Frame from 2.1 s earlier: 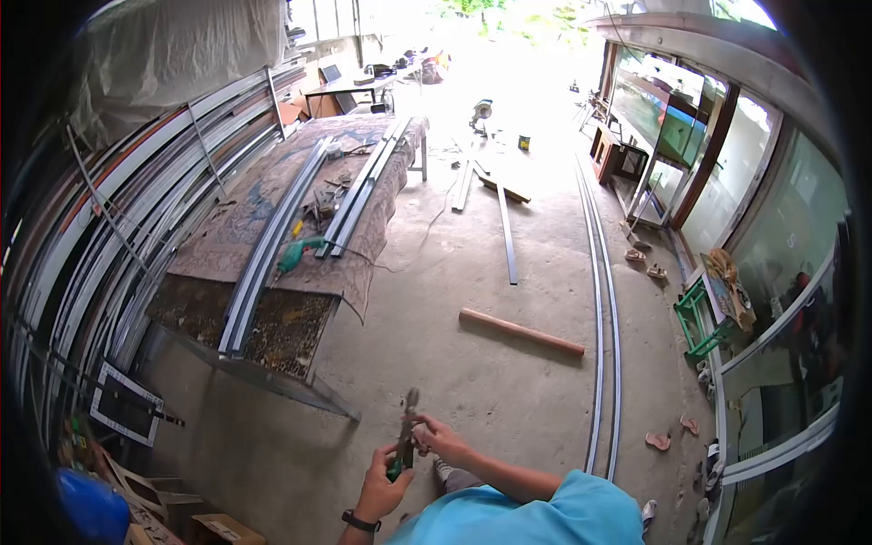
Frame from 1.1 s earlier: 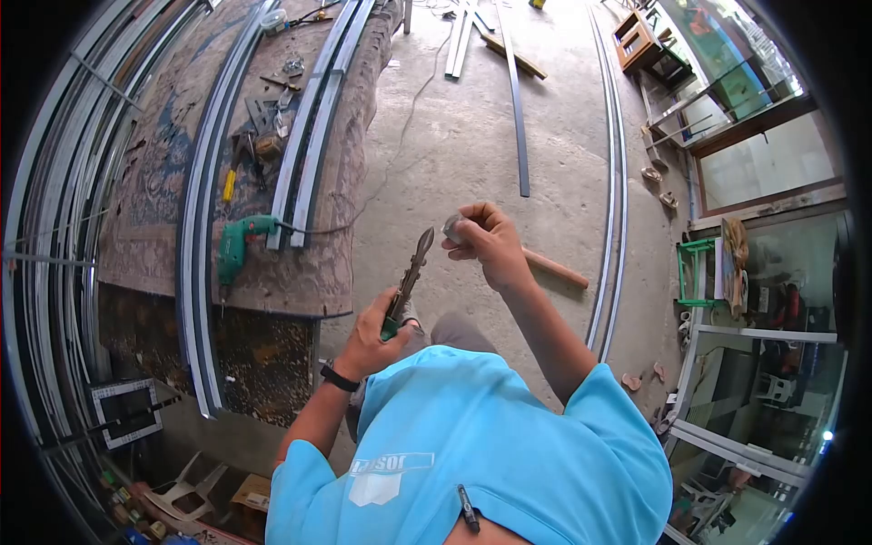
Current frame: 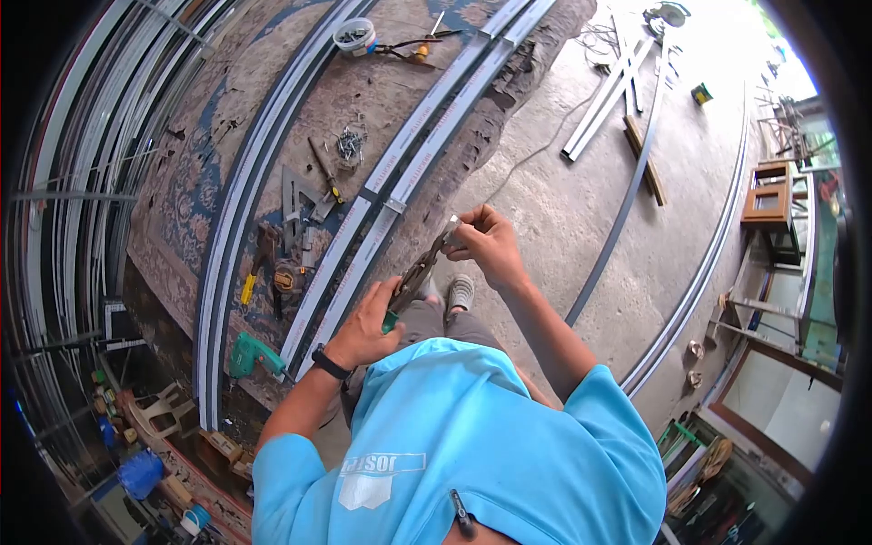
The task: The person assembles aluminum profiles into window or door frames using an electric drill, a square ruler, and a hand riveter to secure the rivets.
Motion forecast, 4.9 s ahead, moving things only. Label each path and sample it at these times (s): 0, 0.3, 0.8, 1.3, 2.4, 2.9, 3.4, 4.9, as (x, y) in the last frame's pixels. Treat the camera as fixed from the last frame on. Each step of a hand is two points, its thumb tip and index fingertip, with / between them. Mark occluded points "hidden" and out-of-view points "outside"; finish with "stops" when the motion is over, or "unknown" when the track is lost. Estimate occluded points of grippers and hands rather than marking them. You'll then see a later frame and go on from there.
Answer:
green-handled snips: (417, 275) (406, 227) (405, 188) (471, 179) (266, 265) (259, 306) stops
small metal angle bracket: (452, 229) (429, 170) (410, 134) (484, 134) (472, 136) (386, 170) (358, 191) (360, 197)
left hand: (399, 326)/(395, 278) (398, 267)/(388, 225) (403, 221)/(383, 192) (469, 202)/(455, 176) (282, 276)/(248, 271) (259, 301)/(230, 281) (363, 196)/(349, 184) (364, 205)/(348, 190)
right hand: (455, 227)/(459, 220) (430, 166)/(435, 161) (407, 129)/(410, 123) (483, 129)/(484, 128) (474, 131)/(474, 130) (386, 164)/(385, 167) (361, 184)/(365, 181) (364, 201)/(360, 194)

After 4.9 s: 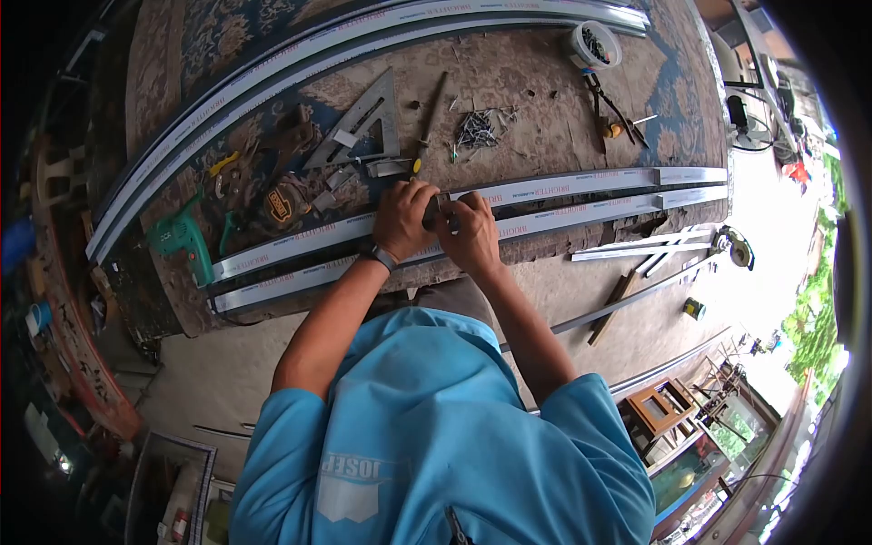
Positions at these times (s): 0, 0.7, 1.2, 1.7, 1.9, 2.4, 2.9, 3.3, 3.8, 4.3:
right hand: (441, 218)/(445, 207) (439, 219)/(445, 211) (450, 205)/(456, 180) stops

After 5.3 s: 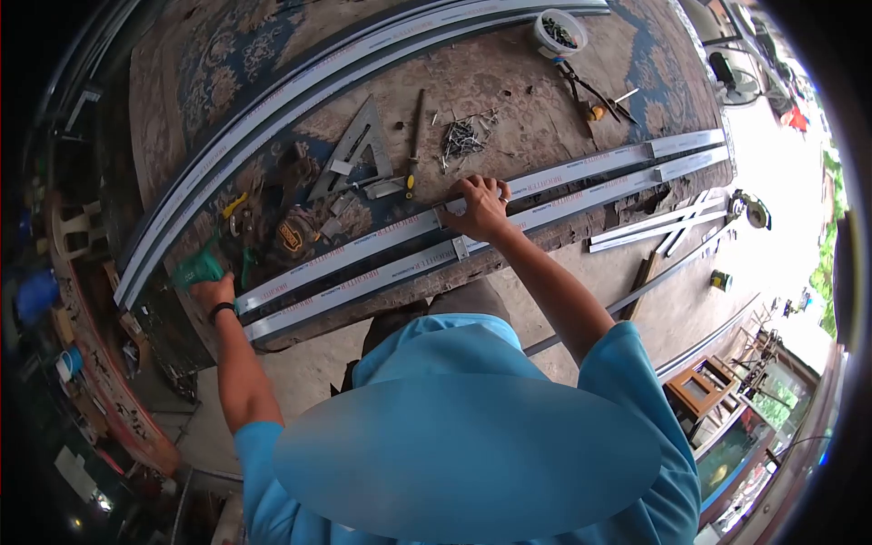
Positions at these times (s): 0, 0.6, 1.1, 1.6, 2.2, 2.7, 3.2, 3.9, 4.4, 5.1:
green electric drill: (200, 271) (250, 283) (452, 221) (455, 220) (478, 218) (481, 219) (471, 221) (471, 237) (450, 234) (205, 277)
left hand: (229, 271)/(202, 285) (247, 338)/(239, 302) (420, 270)/(406, 220) (430, 261)/(410, 212) (464, 238)/(431, 196) (470, 243)/(435, 201) (461, 247)/(434, 199) (454, 265)/(435, 210) (433, 272)/(429, 207) (241, 294)/(198, 275)

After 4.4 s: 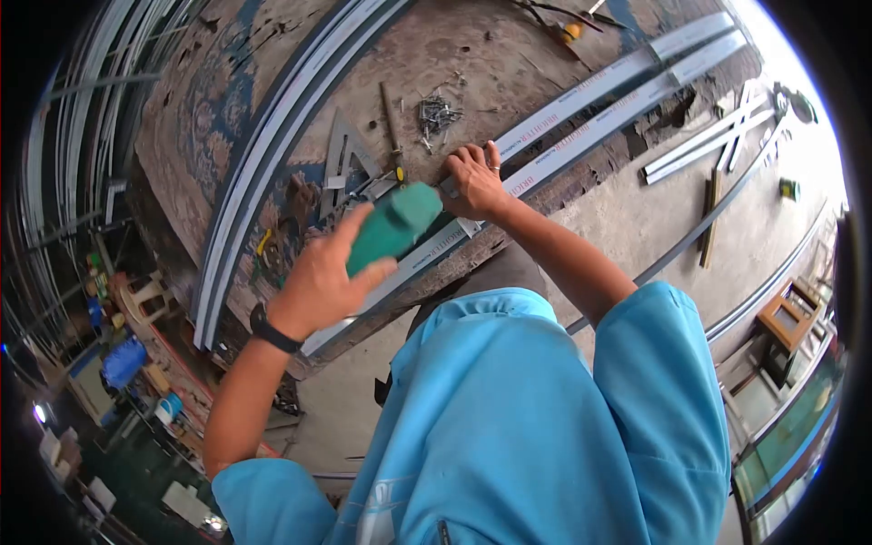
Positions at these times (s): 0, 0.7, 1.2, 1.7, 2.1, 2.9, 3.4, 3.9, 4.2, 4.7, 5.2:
green electric drill: (392, 232) (251, 311) stops
yellow-handled hand riveter: (287, 214) (287, 214) (287, 214) (290, 217) (238, 222) (430, 240) (431, 242) (415, 215) (420, 208) (432, 203) (426, 242)
small silver rivet: hidden hidden hidden hidden (461, 97) (389, 204) (408, 200) hidden hidden hidden hidden
left hand: (392, 272)/(374, 210) (283, 318)/(245, 311) (315, 257)/(310, 248) (308, 218)/(300, 221) (250, 227)/(245, 237) (461, 266)/(435, 245) (450, 260)/(419, 236) (431, 228)/(396, 217) (433, 224)/(402, 211) (441, 222)/(418, 214) (446, 286)/(426, 286)
right hand: (440, 199)/(447, 171) (445, 188)/(443, 160) (452, 139)/(454, 134) (434, 136)/(442, 131) (458, 90)/(465, 101) (383, 177)/(392, 194) (400, 196)/(401, 186) (439, 199)/(439, 167) (435, 197)/(440, 164) (442, 216)/(453, 212) (424, 185)/(415, 219)

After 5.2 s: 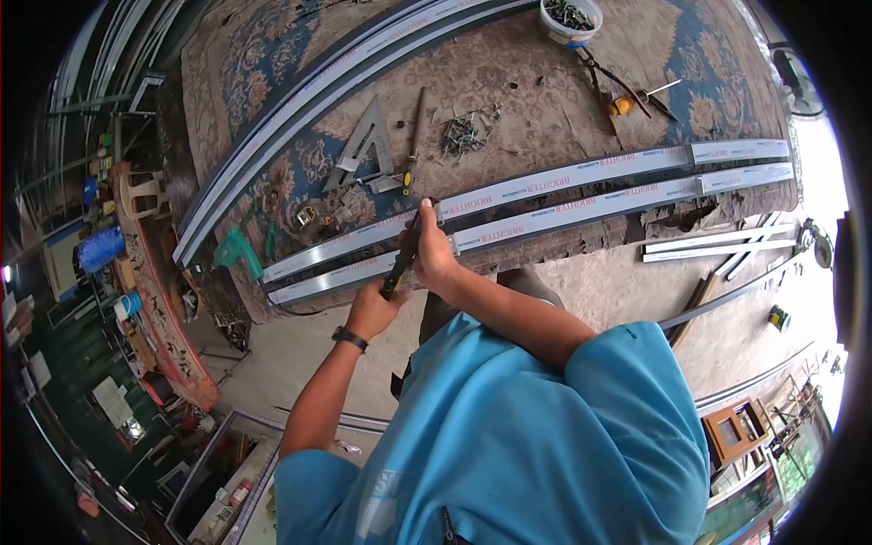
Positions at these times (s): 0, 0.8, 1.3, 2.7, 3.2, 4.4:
yellow-handled hand riveter: (407, 249) (396, 253) (398, 253) (346, 264) (325, 161) (347, 158)
left hand: (411, 294)/(395, 286) (383, 286)/(370, 260) (389, 283)/(378, 261) (310, 331)/(320, 327) (330, 212)/(317, 197) (414, 239)/(410, 231)
right hand: (424, 200)/(405, 226) (424, 198)/(408, 221) (425, 199)/(409, 222) (354, 240)/(357, 255) (438, 229)/(423, 194) (439, 225)/(420, 198)

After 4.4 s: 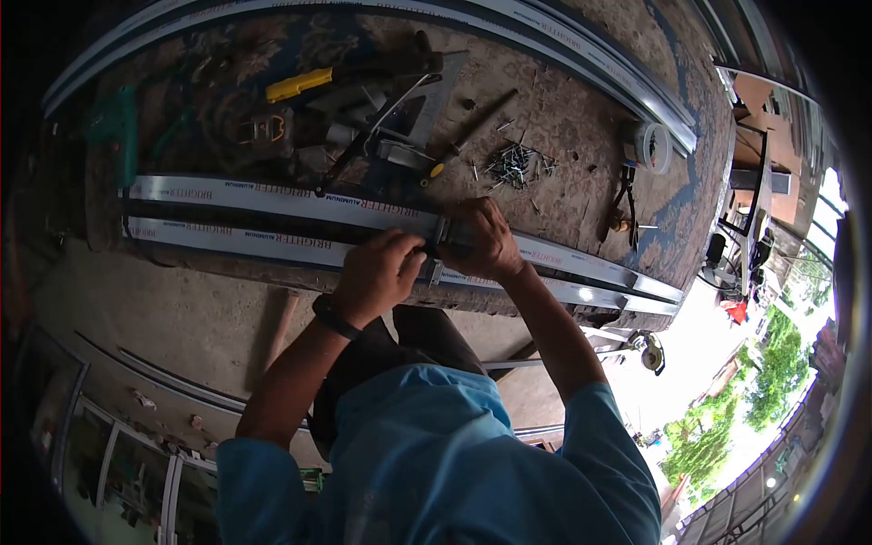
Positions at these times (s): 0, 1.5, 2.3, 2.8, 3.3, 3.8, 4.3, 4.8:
left hand: (421, 254)/(419, 241) (431, 260)/(437, 239) (422, 245)/(430, 232) (423, 245)/(430, 232) (439, 249)/(450, 209) (438, 245)/(462, 211) (438, 246)/(461, 212) (424, 248)/(446, 208)
right hand: (443, 247)/(450, 208) (443, 252)/(456, 213) (448, 252)/(459, 213) (453, 253)/(464, 209) (550, 239)/(565, 234) (555, 248)/(570, 240) (551, 250)/(566, 240) (455, 252)/(465, 208)

